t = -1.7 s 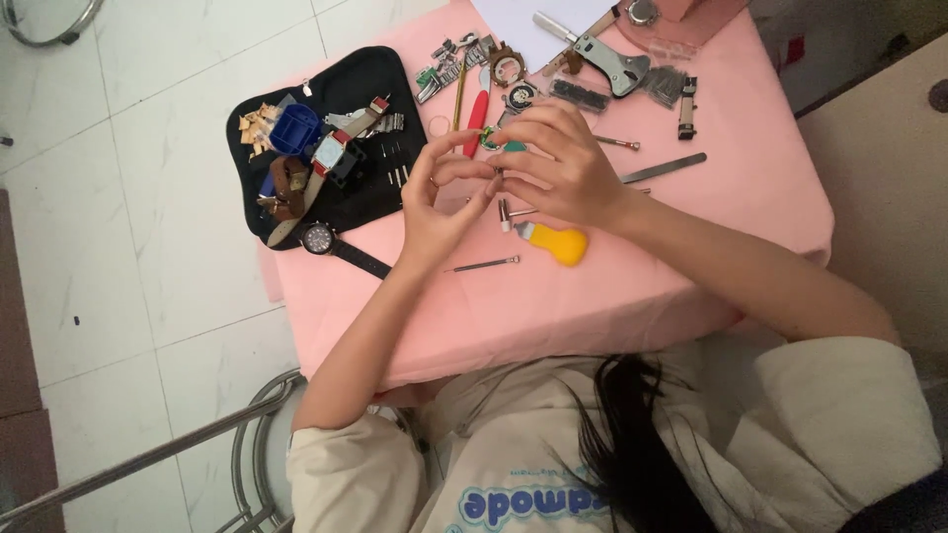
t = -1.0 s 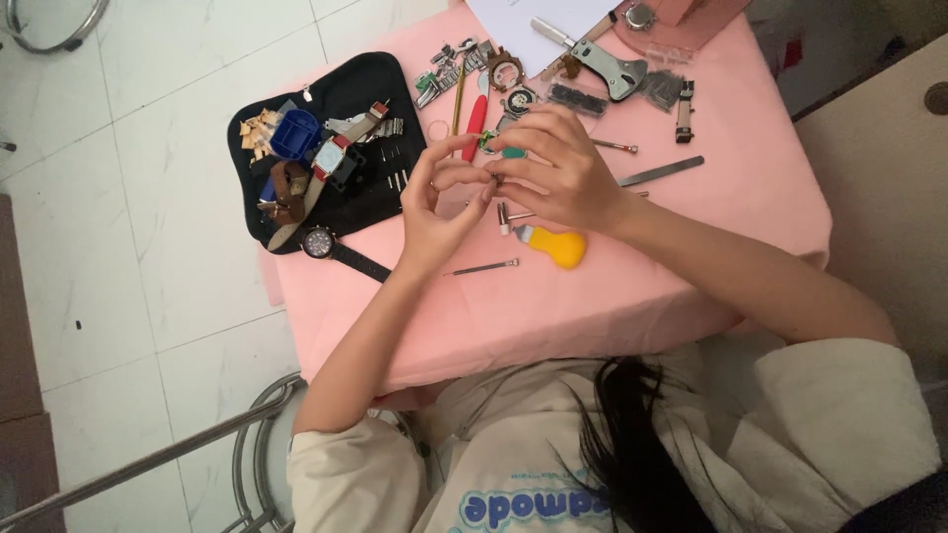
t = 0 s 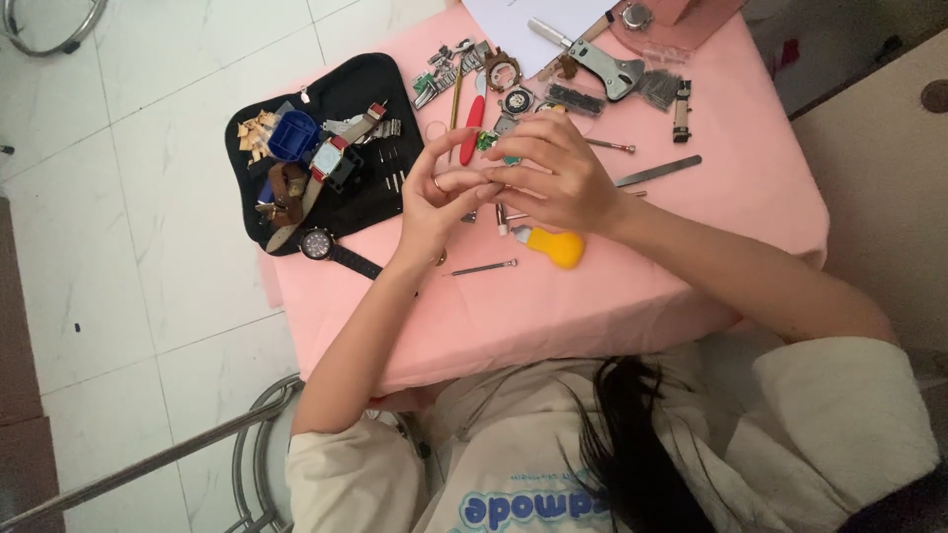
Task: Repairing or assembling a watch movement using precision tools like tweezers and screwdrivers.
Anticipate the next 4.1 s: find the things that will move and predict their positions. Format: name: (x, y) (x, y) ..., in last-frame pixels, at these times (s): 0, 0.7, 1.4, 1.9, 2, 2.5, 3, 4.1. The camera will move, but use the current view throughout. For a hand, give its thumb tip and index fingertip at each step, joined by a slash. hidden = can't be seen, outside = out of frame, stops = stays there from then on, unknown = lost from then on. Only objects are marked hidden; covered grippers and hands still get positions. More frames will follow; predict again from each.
left hand: (484, 189)/(462, 129) (485, 189)/(465, 138) (493, 191)/(467, 140) (482, 188)/(462, 142) (481, 188)/(464, 143) (484, 187)/(477, 146) (490, 194)/(497, 174) (489, 197)/(503, 182)
right hand: (482, 190)/(485, 173) (479, 189)/(485, 173) (480, 186)/(488, 174) (485, 186)/(484, 170) (488, 188)/(485, 170) (499, 177)/(488, 167) (534, 121)/(543, 106) (526, 197)/(529, 184)

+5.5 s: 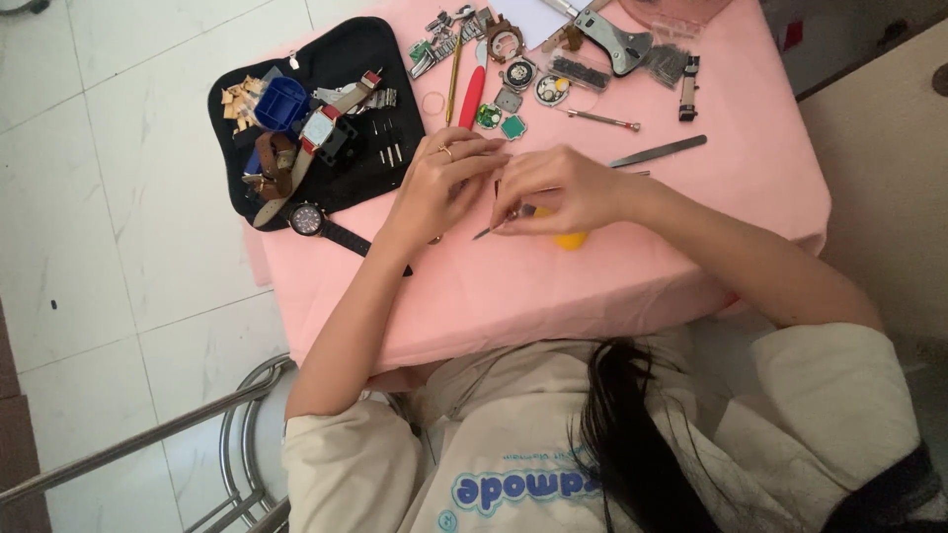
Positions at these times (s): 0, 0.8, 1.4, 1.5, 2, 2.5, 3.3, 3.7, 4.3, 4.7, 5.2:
slim dark precision screwdriver: (502, 222) (527, 140) (519, 151) (518, 154) (513, 162) (512, 169) (517, 165) (515, 165) (513, 164) (509, 169) (506, 167)
right hand: (507, 227)/(499, 224) (514, 145)/(514, 136) (507, 150)/(509, 145) (506, 154)/(509, 147) (501, 162)/(501, 150) (501, 167)/(507, 161) (504, 165)/(509, 158) (503, 165)/(505, 157) stops

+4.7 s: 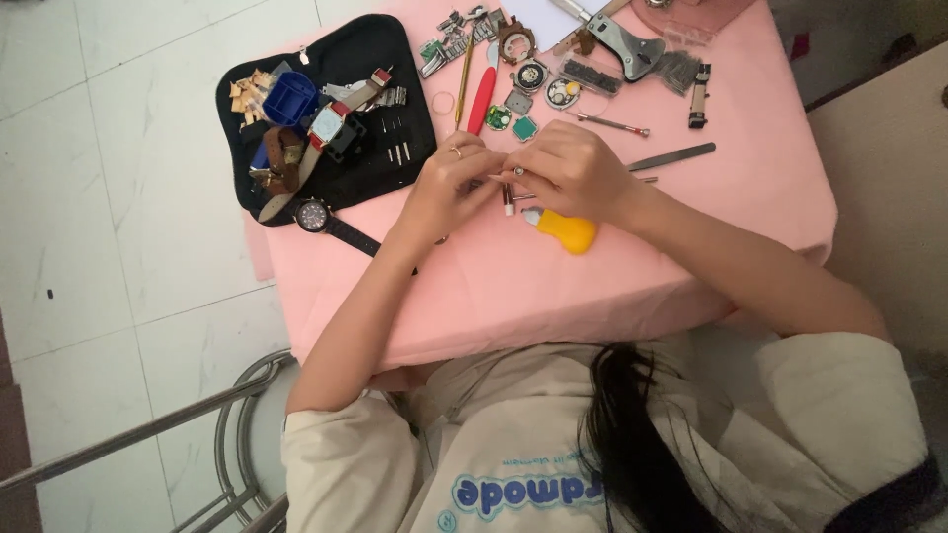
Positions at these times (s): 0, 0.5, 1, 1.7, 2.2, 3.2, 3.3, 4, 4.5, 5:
small watchmaker's hammer: (526, 197) (526, 197) (526, 197) (576, 190) (577, 201) (587, 197) (588, 194) (600, 179) (606, 162) (605, 150)
slim dark precision screwdriver: (517, 172) (514, 170) (515, 167) (516, 163) (515, 163) (515, 162) (515, 162) (516, 163) (516, 156) (516, 147)
right hand: (510, 169)/(508, 161) (509, 167)/(507, 160) (504, 175)/(502, 154) (644, 197)/(658, 180) (643, 196)/(650, 191) (640, 202)/(649, 193) (645, 200)/(649, 192) (666, 185)/(660, 189) (678, 173)/(664, 184) (684, 168)/(667, 181)

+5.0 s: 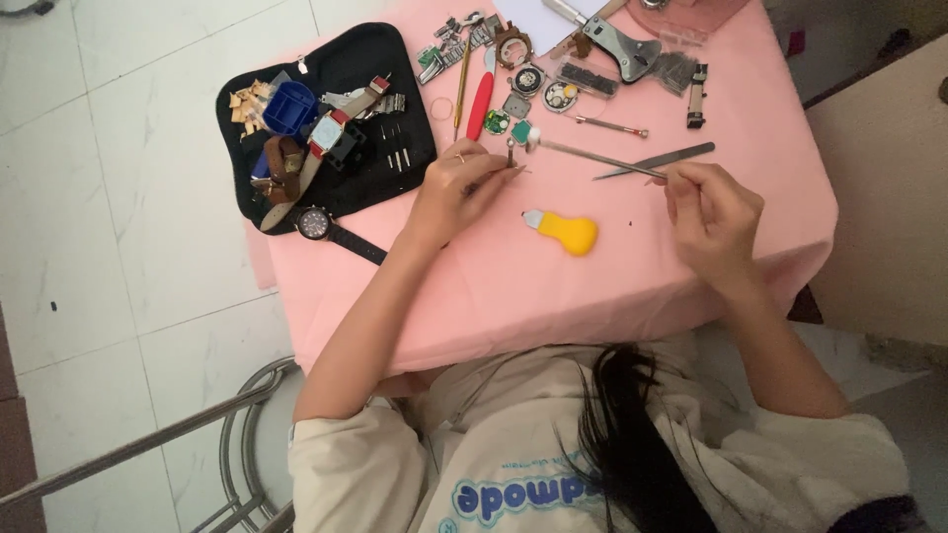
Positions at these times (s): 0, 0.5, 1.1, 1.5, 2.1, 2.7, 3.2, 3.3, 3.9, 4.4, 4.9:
small watchmaker's hammer: (592, 155) (525, 207) stops
slim dark precision screwdriver: (511, 152) (509, 150) (521, 145) (521, 149) (510, 175) (509, 172) (533, 131) (524, 137) (532, 183) stops
left hand: (511, 170)/(509, 166) (507, 172)/(509, 163) (501, 179)/(506, 163) (496, 183)/(503, 165) (491, 187)/(500, 172) (495, 185)/(506, 171) (496, 176)/(506, 169) (494, 170)/(501, 158) (504, 179)/(484, 105) (503, 179)/(474, 107) (506, 179)/(474, 107)
right hand: (677, 170)/(660, 183) (615, 181)/(621, 151) (516, 150)/(511, 137) (516, 152)/(513, 143) (507, 176)/(506, 166) (508, 173)/(503, 161) (530, 138)/(522, 131) (526, 145)/(515, 132) (511, 180)/(503, 160) stops

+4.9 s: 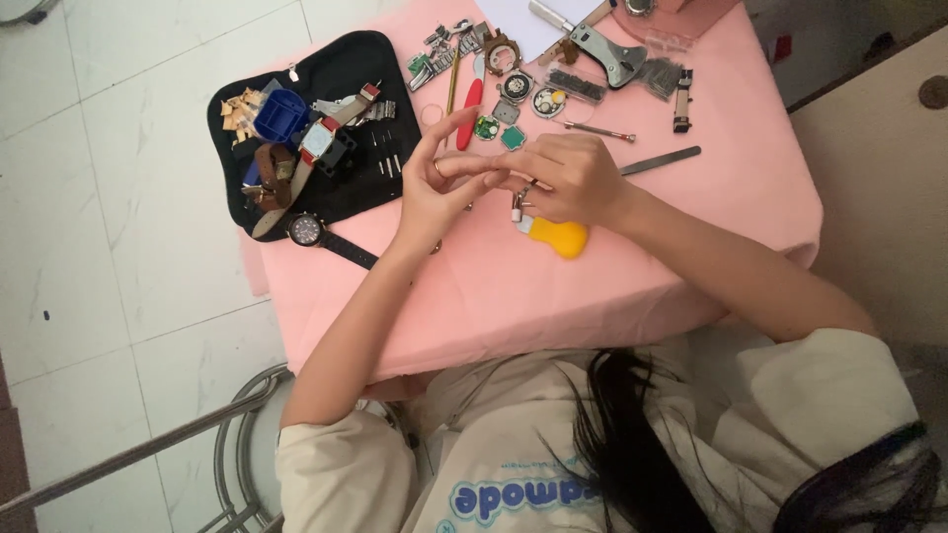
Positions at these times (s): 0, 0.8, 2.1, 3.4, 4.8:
left hand: (498, 179)/(466, 107) (501, 180)/(463, 107) (492, 182)/(456, 98) (492, 182)/(476, 124) (483, 182)/(500, 166)

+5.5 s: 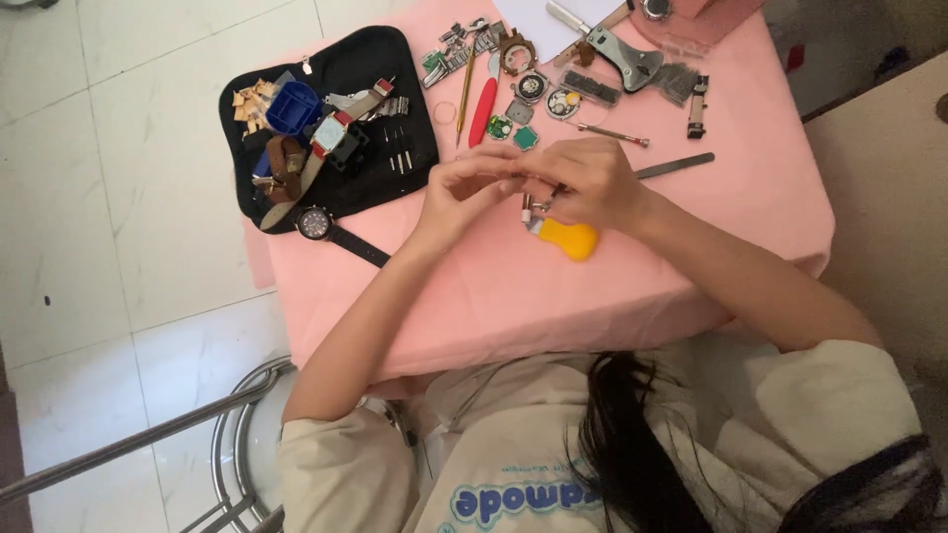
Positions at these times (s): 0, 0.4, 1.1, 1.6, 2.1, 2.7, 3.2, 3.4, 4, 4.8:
slim dark precision screwdriver: (554, 192) (551, 192) (548, 190) (554, 201) (552, 211) stops
right hand: (522, 172)/(515, 166) (528, 160)/(521, 161) (523, 161)/(514, 154) (521, 172)/(515, 166) (519, 181)/(513, 176) (517, 184)/(507, 174) (511, 191)/(506, 175) (519, 184)/(505, 170) (517, 183)/(511, 176) (519, 174)/(513, 159)

